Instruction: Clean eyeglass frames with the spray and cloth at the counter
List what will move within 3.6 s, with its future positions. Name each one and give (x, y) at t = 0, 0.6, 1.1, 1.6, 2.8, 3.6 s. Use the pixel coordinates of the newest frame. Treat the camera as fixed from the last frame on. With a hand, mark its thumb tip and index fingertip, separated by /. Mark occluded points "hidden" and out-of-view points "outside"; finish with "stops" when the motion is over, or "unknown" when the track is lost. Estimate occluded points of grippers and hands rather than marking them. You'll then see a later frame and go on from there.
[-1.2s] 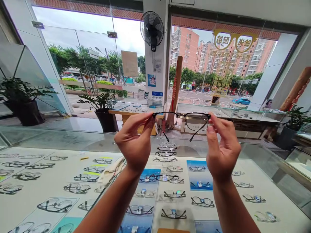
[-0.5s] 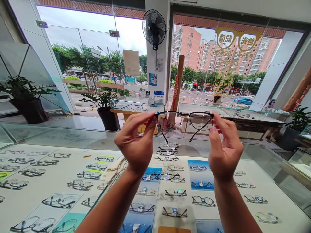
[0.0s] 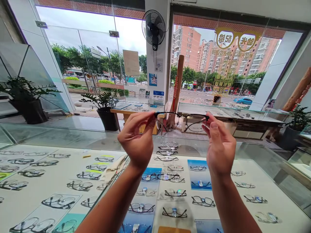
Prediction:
black half-rim eyeglasses: (182, 122) (184, 124) (182, 123) (177, 138) (174, 137) (177, 127)
left hand: (157, 118)/(155, 113) (159, 121)/(158, 116) (160, 119)/(160, 114) (168, 127)/(170, 125) (169, 124)/(168, 120) (183, 132)/(180, 136)
right hand: (211, 124)/(207, 115) (209, 122)/(206, 117) (205, 122)/(200, 119) (182, 137)/(181, 137) (178, 142)/(179, 143) (181, 133)/(180, 136)

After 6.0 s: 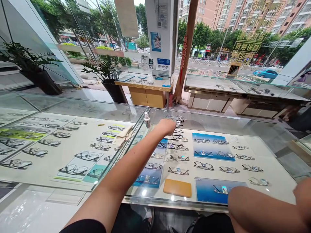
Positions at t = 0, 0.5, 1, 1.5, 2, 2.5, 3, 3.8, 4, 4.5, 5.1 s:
thin dark round eyeglasses with tag: (176, 120) (176, 121) (177, 113) (189, 102) (192, 98) (188, 98) (192, 100) (182, 93) (174, 88) (173, 88) (183, 99)
left hand: (169, 134)/(171, 133) (169, 130)/(171, 128) (177, 115)/(175, 116) (189, 105)/(184, 107) (188, 103)/(186, 104) (183, 101)/(181, 105) (189, 101)/(187, 103) (182, 95)/(180, 97) (175, 90)/(173, 92) (175, 88)/(172, 90) (184, 99)/(181, 101)

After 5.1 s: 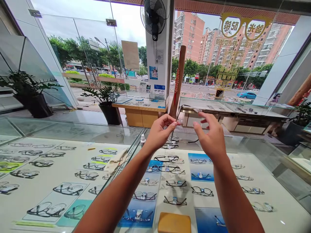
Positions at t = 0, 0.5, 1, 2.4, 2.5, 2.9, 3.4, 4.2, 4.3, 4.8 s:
thin dark round eyeglasses with tag: (178, 123) (179, 124) (179, 125) (176, 128) (177, 128) (182, 125) (181, 124) (182, 122) (187, 119) (189, 118)
small white spray bottle: (143, 140) (143, 140) (143, 140) (143, 140) (142, 140) (143, 122) (157, 120) (161, 123) (166, 125) (173, 131)
left hand: (179, 123)/(176, 125) (181, 127)/(177, 128) (177, 124)/(180, 127) (149, 142)/(143, 135) (148, 143)/(144, 138) (149, 122)/(149, 124) (152, 106)/(160, 130) (168, 114)/(168, 133) (172, 117)/(170, 136) (177, 122)/(176, 139)
right hand: (195, 123)/(196, 114) (177, 130)/(174, 125) (177, 128)/(175, 130) (175, 129)/(173, 130) (176, 129)/(175, 129) (182, 124)/(181, 125) (179, 125)/(178, 126) (182, 124)/(179, 125) (187, 120)/(184, 121) (189, 120)/(187, 120)

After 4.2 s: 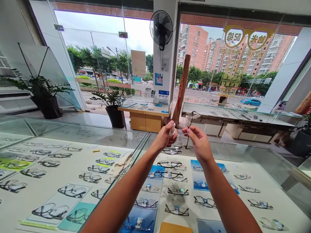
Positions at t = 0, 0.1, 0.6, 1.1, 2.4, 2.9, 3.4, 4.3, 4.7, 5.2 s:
thin dark round eyeglasses with tag: (188, 129) (192, 126) (195, 125) (198, 123) (197, 124) (197, 125) (190, 131) (189, 130) (184, 131) (184, 131)
small white spray bottle: (172, 130) (175, 132) (181, 137) (156, 129) (157, 140) stops
beige cleaning cloth: (120, 165) (120, 165) (120, 165) (120, 165) (124, 166) (125, 163) (197, 136) (181, 128) (183, 129) (183, 133)
left hand: (174, 120)/(173, 139) (178, 123)/(176, 141) (183, 128)/(180, 145) (159, 133)/(158, 131) (129, 161)/(127, 158) (127, 144)/(126, 148) (172, 121)/(177, 122) (175, 122)/(180, 122) (178, 122)/(181, 127) (183, 129)/(183, 128)
right hand: (187, 130)/(185, 131) (193, 127)/(189, 128) (194, 126)/(192, 127) (196, 125)/(194, 126) (194, 130)/(193, 129) (194, 130)/(191, 130) (189, 132)/(186, 135) (187, 131)/(185, 134) (185, 134)/(183, 137) (186, 135)/(184, 139)

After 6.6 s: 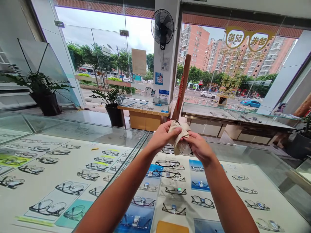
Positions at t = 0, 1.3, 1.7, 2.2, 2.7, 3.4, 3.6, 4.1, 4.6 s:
thin dark round eyeglasses with tag: (183, 134) (182, 131) (187, 133) (180, 149) (180, 141) (185, 126) (184, 127) (187, 129) (187, 128)
beige cleaning cloth: (180, 135) (179, 133) (180, 132) (173, 161) (181, 170) (185, 150) (186, 151) (189, 149) (187, 147)
left hand: (182, 129)/(181, 129) (182, 127)/(182, 128) (175, 118)/(180, 124) (177, 137)/(177, 148) (183, 145)/(177, 151) (188, 137)/(188, 139) (191, 138)/(186, 140) (192, 138)/(189, 138) (191, 139)/(188, 138)
right hand: (183, 136)/(181, 138) (183, 134)/(181, 137) (189, 133)/(188, 137) (200, 153)/(196, 156) (193, 146)/(184, 148) (187, 127)/(186, 129) (187, 129)/(186, 132) (189, 129)/(189, 133) (190, 128)/(189, 131)

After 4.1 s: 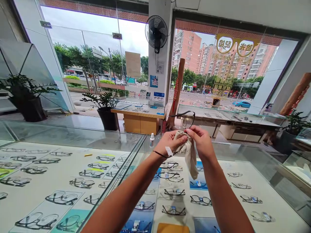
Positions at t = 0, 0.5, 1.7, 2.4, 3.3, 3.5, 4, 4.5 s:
thin dark round eyeglasses with tag: (185, 129) (185, 129) (180, 136) (181, 138) (177, 141) (183, 140) (182, 147) (186, 140)
beige cleaning cloth: (188, 149) (185, 147) (177, 138) (176, 141) (174, 143) (175, 141) (171, 157) (181, 163)
left hand: (189, 138)/(187, 138) (189, 139)/(186, 138) (179, 132)/(180, 132) (179, 133)/(176, 134) (176, 126)/(176, 134) (172, 126)/(174, 134) (174, 134)/(174, 145) (183, 147)/(180, 154)
right hand: (186, 130)/(187, 134) (187, 129)/(186, 132) (180, 137)/(182, 142) (180, 136)/(181, 141) (177, 139)/(180, 144) (181, 138)/(183, 143) (196, 146)/(190, 152) (195, 143)/(188, 145)

